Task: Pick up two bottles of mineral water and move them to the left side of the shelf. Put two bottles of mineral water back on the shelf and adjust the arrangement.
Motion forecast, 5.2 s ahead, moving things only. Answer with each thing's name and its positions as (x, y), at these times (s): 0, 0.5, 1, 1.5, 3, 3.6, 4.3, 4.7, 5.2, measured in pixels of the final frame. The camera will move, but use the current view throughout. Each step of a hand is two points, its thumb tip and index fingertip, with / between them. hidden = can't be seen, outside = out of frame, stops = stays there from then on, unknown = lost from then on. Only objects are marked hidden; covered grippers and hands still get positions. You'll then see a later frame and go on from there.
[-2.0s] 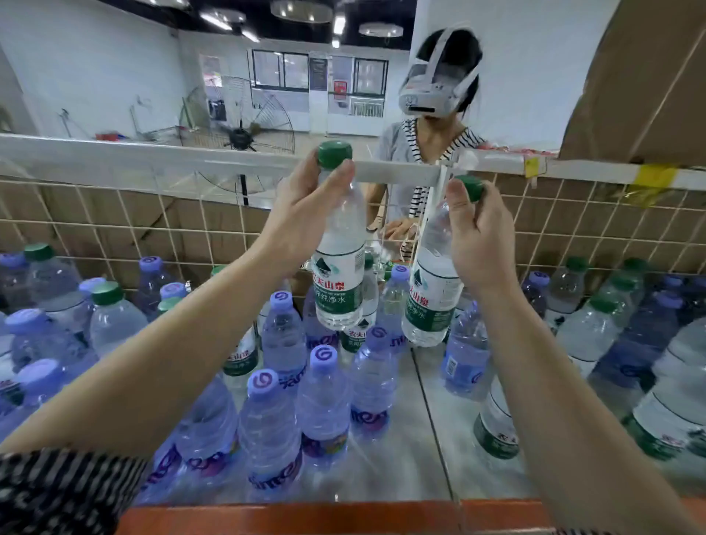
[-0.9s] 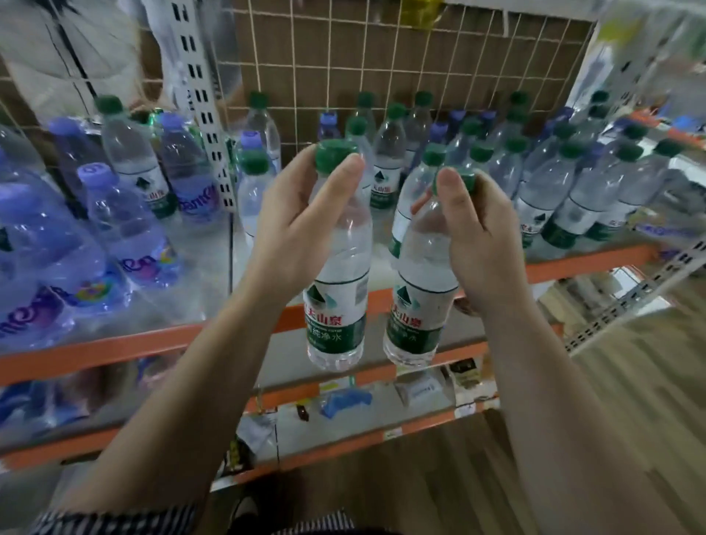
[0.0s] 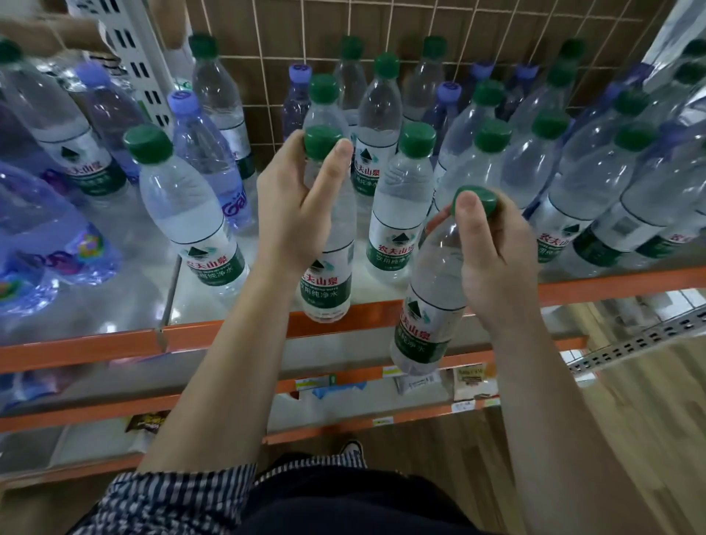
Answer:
green-capped water bottle: (328, 237) (343, 213) (347, 222) hidden (345, 218) stops
green-capped water bottle: (438, 289) (454, 277) (522, 261) (474, 261) (256, 216) stops
purple-capped Ganten water bottle: (210, 165) (210, 165) (210, 165) (210, 165) (210, 165) (210, 165) (212, 161) (189, 104) outside
purple-capped Ganten water bottle: (297, 105) (297, 105) (297, 105) (297, 105) (297, 105) (297, 105) (298, 125) (278, 71) outside
left hand: (340, 140)/(342, 157) (359, 137)/(354, 147) (363, 140)/(344, 156) (326, 171)/(323, 163) (178, 271)/(183, 261) (124, 61)/(149, 70) (211, 109)/(212, 118) (180, 21)/(191, 52) outside
right hand: (465, 191)/(447, 217) (480, 185)/(466, 210) (568, 167)/(541, 190) (507, 169)/(475, 196) (224, 150)/(231, 152) outside/(255, 11) (291, 100)/(307, 79) (268, 35)/(293, 22) outside

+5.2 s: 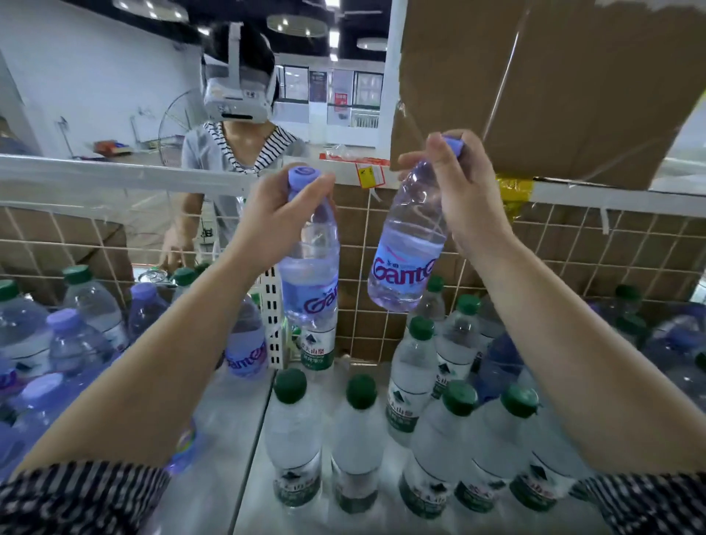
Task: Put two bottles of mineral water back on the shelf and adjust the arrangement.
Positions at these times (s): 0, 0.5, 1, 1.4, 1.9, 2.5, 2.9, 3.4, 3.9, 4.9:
purple-capped Ganten water bottle: (309, 252) (310, 346) outside outside outside (83, 521) (113, 499) (152, 465) (155, 481) (155, 481)
purple-capped Ganten water bottle: (411, 229) (452, 348) outside outside outside (203, 361) (204, 359) (207, 333) stops
left hand: (328, 173)/(326, 203) (351, 198)/(348, 242) outside outside outside (54, 440)/(69, 465) (83, 426)/(96, 446) (133, 404)/(134, 422) (137, 408)/(141, 399) outside
right hand: (427, 141)/(426, 153) (490, 169)/(473, 204) outside outside (78, 436)/(103, 438) (194, 306)/(215, 309) (200, 317)/(205, 327) (205, 441)/(212, 432) (195, 450)/(194, 436) outside

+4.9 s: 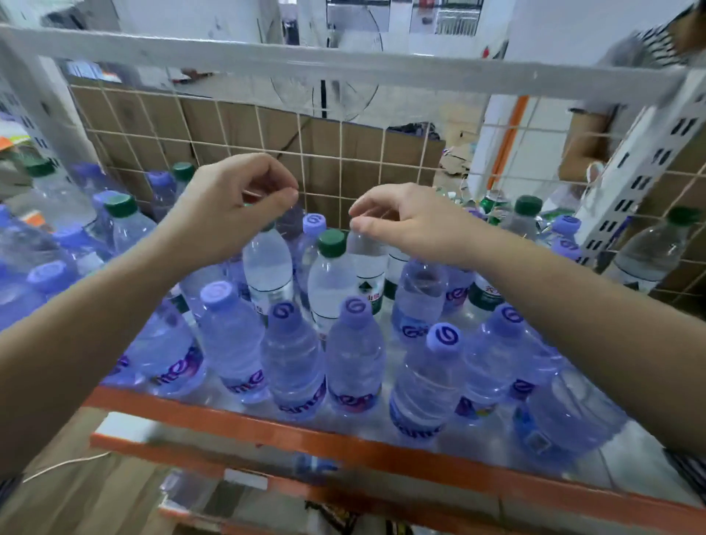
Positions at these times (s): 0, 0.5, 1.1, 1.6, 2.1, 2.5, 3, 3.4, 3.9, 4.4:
green-capped water bottle: (268, 267) (261, 267) (225, 180) (209, 189) outside outside outside outside hidden outside
green-capped water bottle: (333, 285) (326, 282) (315, 183) (361, 173) outside hidden outside hidden hidden hidden
left hand: (292, 192)/(294, 192) (284, 241)/(282, 231) (232, 90)/(250, 108) outside/(274, 34) unknown
right hand: (351, 223)/(351, 218) (317, 273)/(318, 261) (309, 98)/(312, 115) outside unknown

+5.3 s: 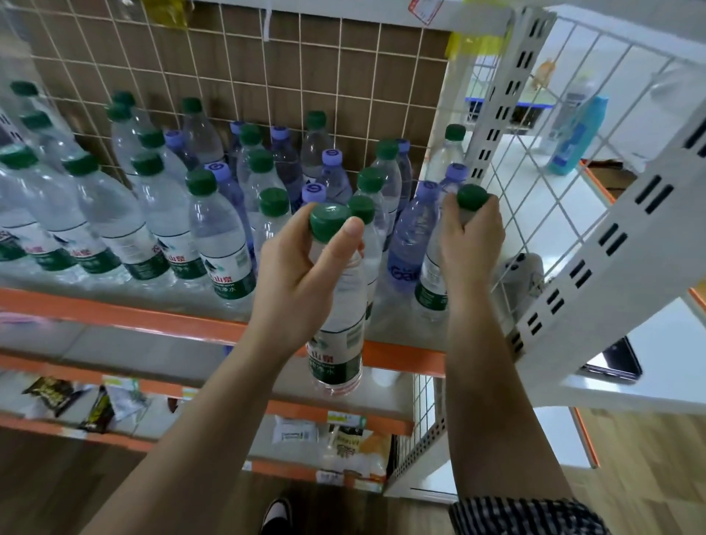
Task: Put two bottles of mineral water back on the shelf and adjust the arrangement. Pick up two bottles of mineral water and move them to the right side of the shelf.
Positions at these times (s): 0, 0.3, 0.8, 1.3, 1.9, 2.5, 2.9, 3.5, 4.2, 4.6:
green-capped water bottle: (336, 303) (380, 294) (418, 270) (416, 269) (408, 268) stops
green-capped water bottle: (443, 256) (448, 254) (458, 249) (458, 249) (458, 249) hidden hidden hidden hidden hidden
green-capped water bottle: (248, 157) (248, 157) (248, 157) (248, 157) (248, 157) (248, 157) (248, 157) (237, 143) outside outside
green-capped water bottle: (316, 149) (316, 149) (316, 149) (316, 149) (316, 149) (316, 149) (317, 167) (312, 114) outside (136, 116)
left hand: (352, 216)/(357, 237) (405, 220)/(396, 235) (446, 222)/(433, 228) (436, 223)/(433, 189) (342, 108)/(348, 109) (276, 92)/(285, 93) (264, 110)/(269, 111) (261, 126)/(251, 130) outside outside
right hand: (449, 190)/(462, 199) (461, 237)/(480, 222) (436, 326)/(438, 312) (426, 334)/(436, 314) (388, 150)/(393, 144) (310, 93)/(322, 97) (302, 138)/(328, 123) (306, 65)/(316, 70) outside outside

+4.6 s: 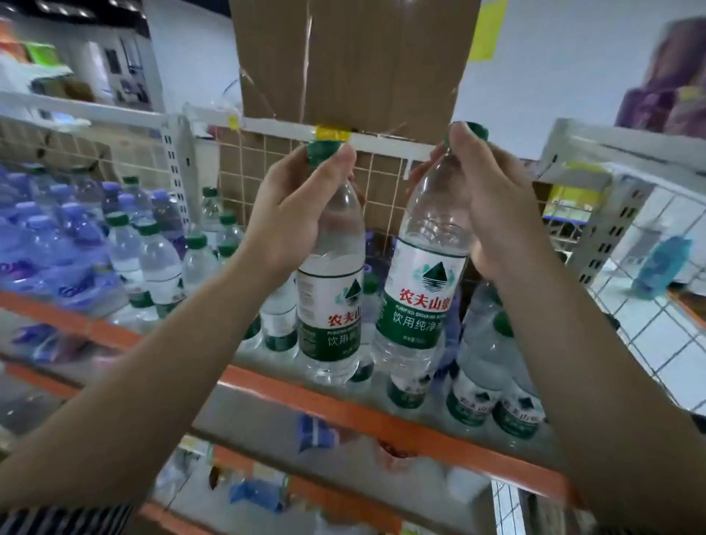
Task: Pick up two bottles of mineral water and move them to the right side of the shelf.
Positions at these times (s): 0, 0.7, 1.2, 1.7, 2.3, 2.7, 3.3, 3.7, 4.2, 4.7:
green-capped water bottle: (330, 270) outside outside outside outside outside outside outside (78, 155) (153, 212)
green-capped water bottle: (428, 259) outside outside outside outside outside outside (31, 129) (163, 183) (202, 235)
left hand: (353, 147)/(359, 177) outside outside outside outside outside outside outside/(8, 100) (124, 123)/(130, 130) (187, 202)/(198, 204)
right hand: (447, 127)/(425, 158) outside outside outside outside outside outside (42, 66)/(32, 80) (163, 133)/(177, 144) (196, 216)/(209, 214)

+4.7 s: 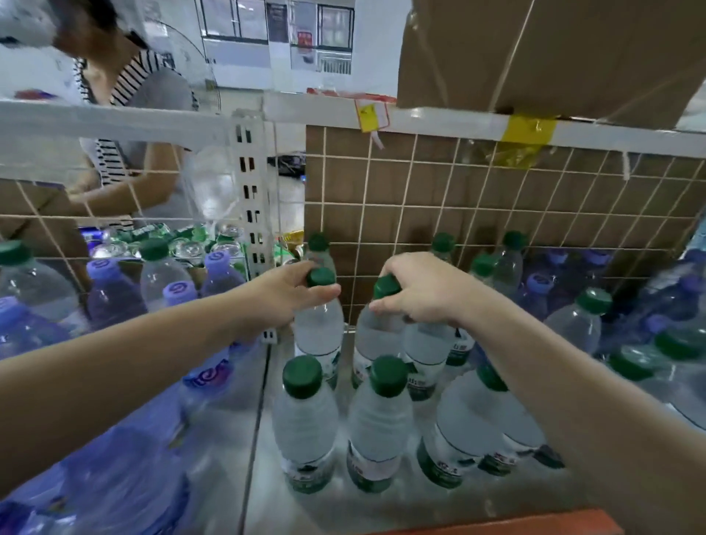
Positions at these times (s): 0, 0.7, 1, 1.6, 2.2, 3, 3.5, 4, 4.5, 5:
green-capped water bottle: (318, 328) (358, 346) hidden hidden hidden hidden hidden hidden hidden hidden
green-capped water bottle: (378, 331) (391, 351) (391, 351) hidden hidden hidden hidden hidden hidden hidden
purple-capped Ganten water bottle: (533, 300) (533, 300) (533, 300) (510, 314) (519, 309) (624, 183) outside outside outside outside
purple-capped Ganten water bottle: (552, 274) (552, 274) (552, 274) (550, 293) (558, 285) outside (593, 466) outside outside outside
left hand: (344, 284)/(342, 278) (481, 253)/(480, 243) (555, 262)/(546, 254) (549, 271)/(537, 271) (555, 282)/(549, 283) outside/(678, 65) unknown
right hand: (365, 305)/(380, 295) (488, 246)/(479, 247) (564, 246)/(559, 247) (543, 273)/(544, 250) (549, 261)/(560, 258) outside (563, 178)/(579, 225) outside outside outside

